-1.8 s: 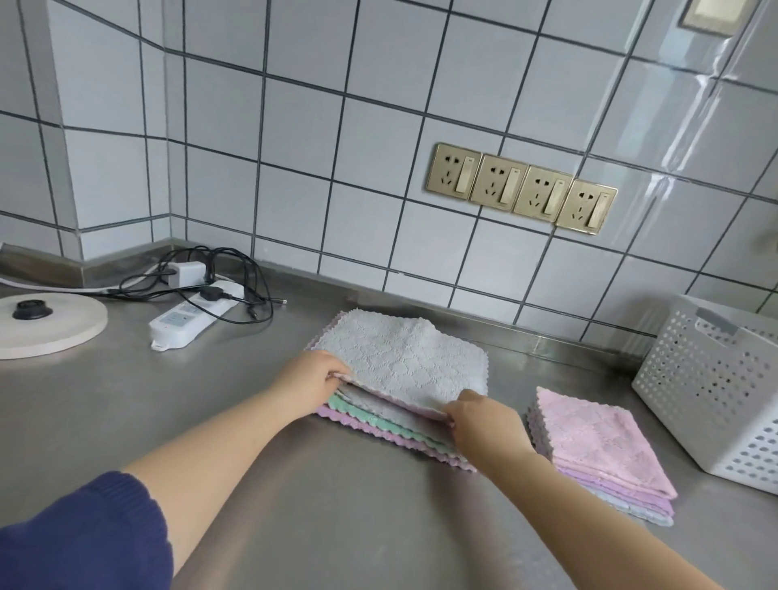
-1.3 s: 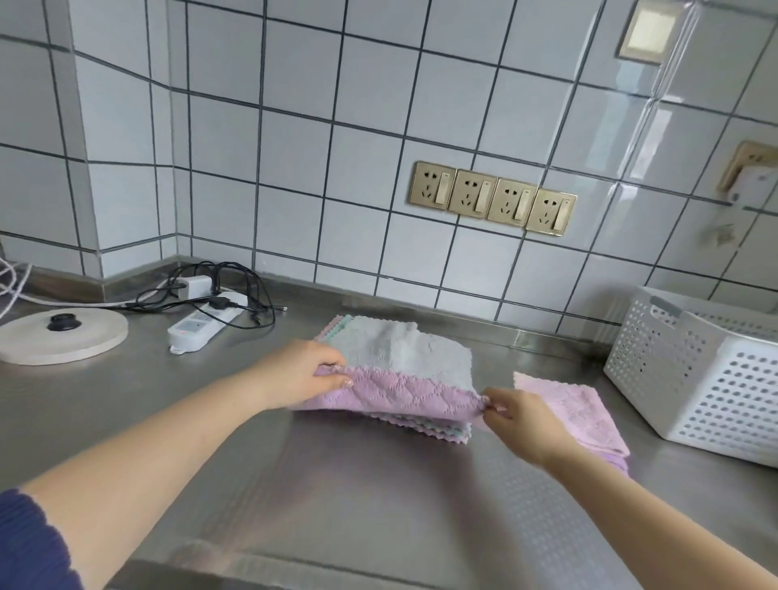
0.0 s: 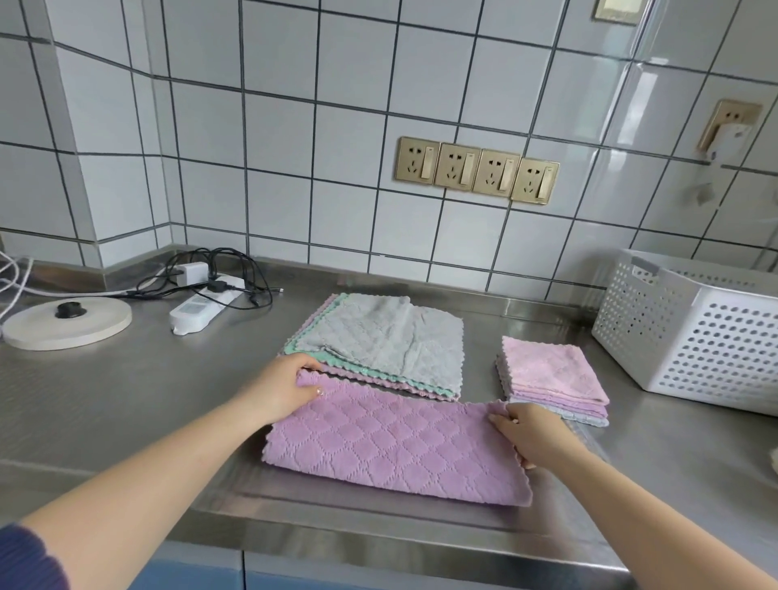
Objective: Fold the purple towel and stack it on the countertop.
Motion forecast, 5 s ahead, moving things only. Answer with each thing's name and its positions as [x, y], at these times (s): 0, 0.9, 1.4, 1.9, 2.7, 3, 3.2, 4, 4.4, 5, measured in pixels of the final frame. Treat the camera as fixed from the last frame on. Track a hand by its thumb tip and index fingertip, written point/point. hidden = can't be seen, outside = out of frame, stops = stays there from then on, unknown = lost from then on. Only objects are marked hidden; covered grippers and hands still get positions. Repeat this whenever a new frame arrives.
purple and grey towel: [399, 440] [395, 439] [406, 447] [406, 460] [438, 472] [395, 469] [368, 468] [374, 465] [374, 477] [377, 467]
left hand: [320, 387]/[322, 364] [385, 428]/[387, 393] [360, 428]/[349, 390] [511, 578]/[500, 509] [446, 485]/[445, 425] [377, 472]/[360, 420] [345, 477]/[343, 433] [361, 426]/[357, 371] [377, 433]/[381, 396] [357, 432]/[353, 397]
right hand: [493, 413]/[499, 431] [397, 443]/[393, 404] [442, 448]/[455, 411] [531, 455]/[513, 440] [521, 422]/[511, 417] [445, 410]/[440, 419] [411, 412]/[419, 425] [407, 408]/[390, 398] [384, 452]/[383, 416] [397, 479]/[412, 429]

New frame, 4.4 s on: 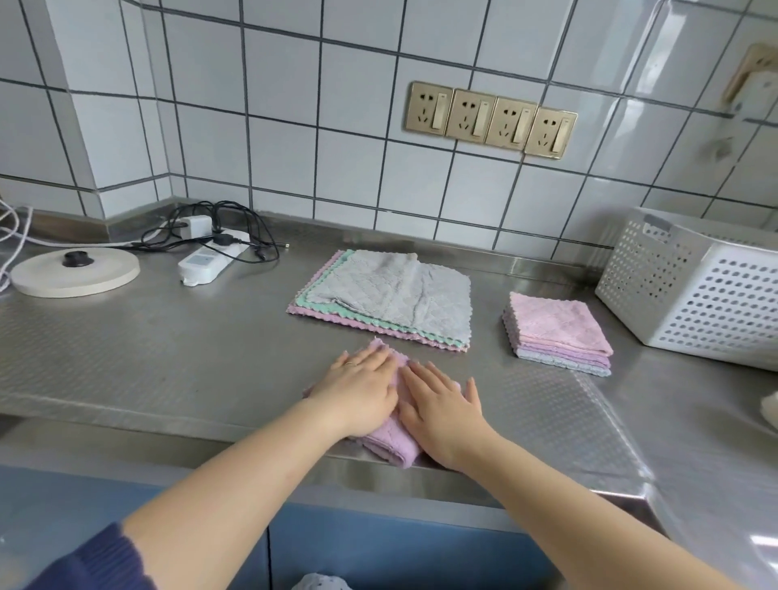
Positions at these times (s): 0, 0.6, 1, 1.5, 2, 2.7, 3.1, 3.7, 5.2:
purple and grey towel: [394, 414] [396, 402] [416, 383] [539, 331] [569, 300] [558, 322] [551, 317] [564, 316] [564, 316]
left hand: [392, 378]/[395, 345] [373, 376]/[367, 345] [381, 366]/[378, 330] [491, 333]/[508, 308] [541, 297]/[540, 281] [550, 305]/[550, 289] [539, 311]/[527, 297] [389, 308]/[390, 300] [324, 283]/[335, 281]
right hand: [400, 394]/[397, 363] [415, 417]/[427, 373] [453, 370]/[452, 329] [570, 326]/[559, 302] [597, 308]/[592, 293] [560, 304]/[548, 290] [555, 316]/[561, 302] [451, 321]/[444, 314] [484, 304]/[477, 305]

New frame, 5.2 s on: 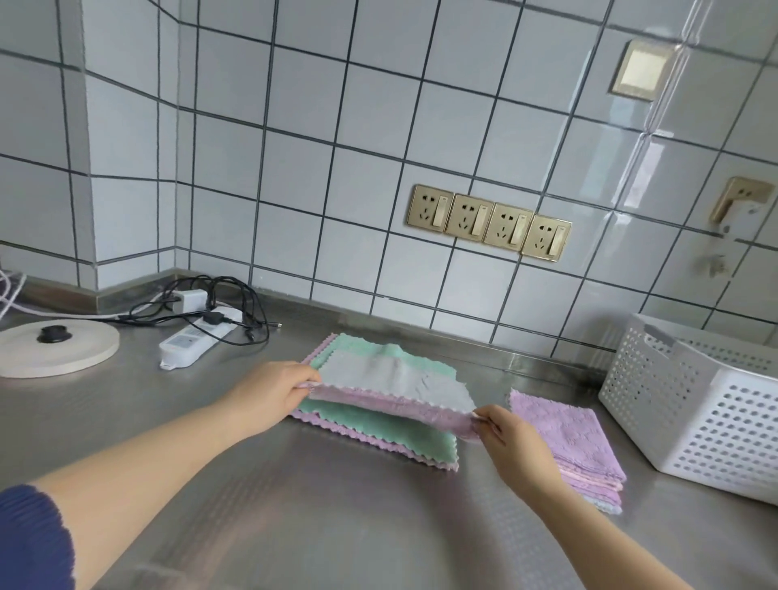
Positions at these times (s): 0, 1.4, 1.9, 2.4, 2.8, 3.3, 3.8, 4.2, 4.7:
purple and grey towel: [391, 387] [390, 519] [392, 521] [397, 516] [394, 516] [419, 521] [387, 527] [386, 542] [389, 526]
left hand: [305, 383]/[318, 380] [300, 456]/[270, 459] [327, 460]/[325, 412] [394, 512]/[405, 470] [380, 507]/[373, 456] [404, 534]/[413, 496] outside outside/[532, 567] [358, 579]/[367, 543]
right hand: [477, 420]/[470, 420] [482, 480]/[486, 489] [476, 476]/[471, 446] [399, 516]/[407, 473] [424, 521]/[442, 477] [485, 532]/[493, 491] [564, 559]/[556, 518] [558, 536]/[545, 506] [436, 495]/[442, 476]

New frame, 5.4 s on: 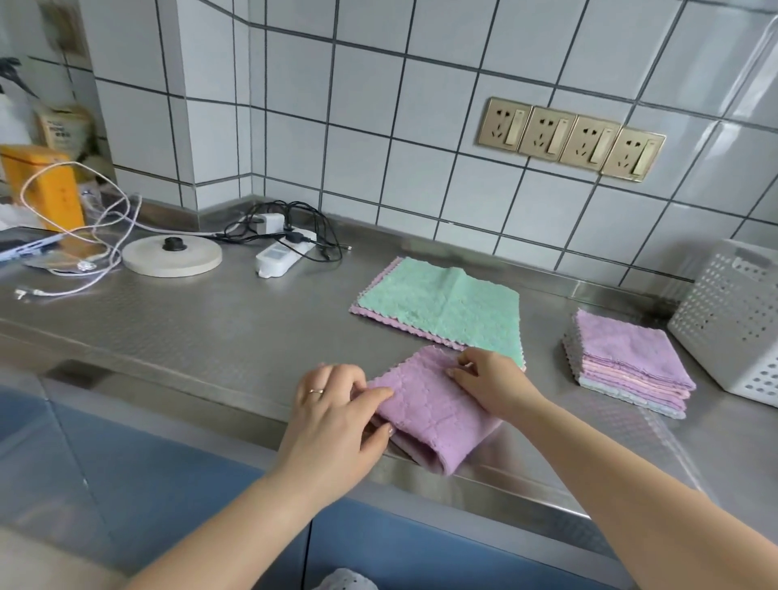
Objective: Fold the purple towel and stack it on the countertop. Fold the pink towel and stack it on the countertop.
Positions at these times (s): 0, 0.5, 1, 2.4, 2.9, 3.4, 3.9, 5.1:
purple and grey towel: [428, 408] [432, 403] [435, 416] [526, 364] [645, 331] [638, 333] [640, 333] [635, 339]
left hand: [384, 427]/[385, 402] [430, 441]/[456, 397] [423, 386]/[437, 346] [468, 355]/[488, 337] [592, 332]/[602, 312] [600, 329]/[604, 314] [619, 315]/[617, 296] [430, 319]/[432, 309]
right hand: [449, 368]/[456, 370] [447, 364]/[451, 366] [441, 382]/[441, 357] [560, 361]/[567, 344] [666, 333]/[665, 313] [663, 338]/[655, 325] [660, 314]/[654, 295] [493, 328]/[484, 320]

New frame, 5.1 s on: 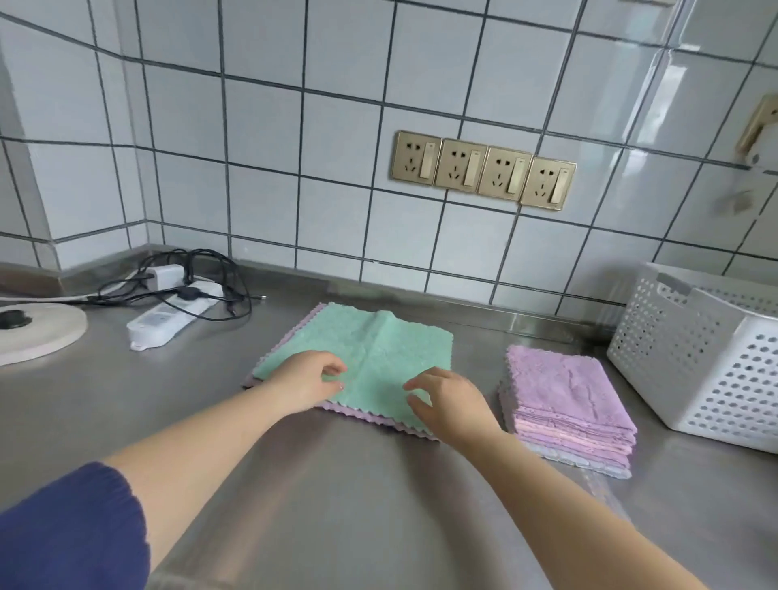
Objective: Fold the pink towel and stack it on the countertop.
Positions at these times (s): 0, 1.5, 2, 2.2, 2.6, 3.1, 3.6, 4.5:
pink and green towel: [368, 361] [362, 383] [358, 510] [357, 504] [365, 491] [374, 478] [372, 483] [362, 479]
left hand: [339, 385]/[344, 371] [266, 365]/[262, 370] [223, 526]/[211, 531] [221, 499]/[214, 500] [255, 449]/[237, 455] [273, 428]/[237, 430] [322, 440]/[335, 418] [301, 487]/[296, 429]
right hand: [410, 392]/[401, 380] [436, 390]/[439, 398] [437, 554]/[475, 573] [441, 516]/[474, 532] [448, 468]/[458, 473] [454, 456]/[466, 462] [396, 447]/[392, 423] [410, 528]/[429, 452]

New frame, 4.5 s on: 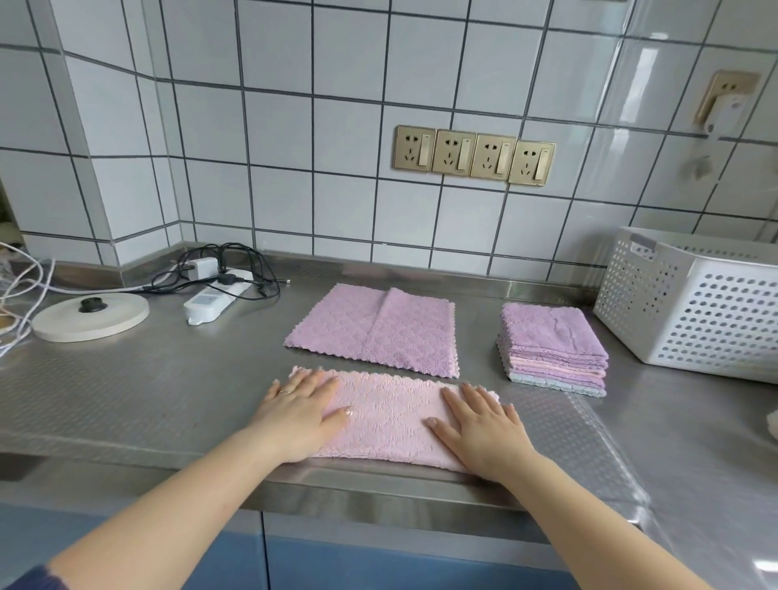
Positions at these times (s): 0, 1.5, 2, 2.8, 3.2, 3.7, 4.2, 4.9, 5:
pink and green towel: [389, 418] [413, 411] [359, 430] [350, 428] [347, 423] [360, 436] [354, 431] [367, 401] [384, 385]
left hand: [347, 407]/[337, 371] [403, 406]/[428, 380] [313, 456]/[324, 434] [301, 416]/[285, 423] [282, 413]/[273, 422] [335, 389]/[355, 365] [340, 418]/[343, 380] [342, 399]/[343, 366] [352, 395]/[362, 368]
right hand: [433, 418]/[443, 382] [482, 372]/[469, 369] [384, 385]/[383, 383] [383, 386]/[382, 386] [384, 379]/[379, 378] [376, 382]/[368, 367] [357, 436]/[372, 399] [399, 403]/[389, 348] [422, 385]/[409, 345]

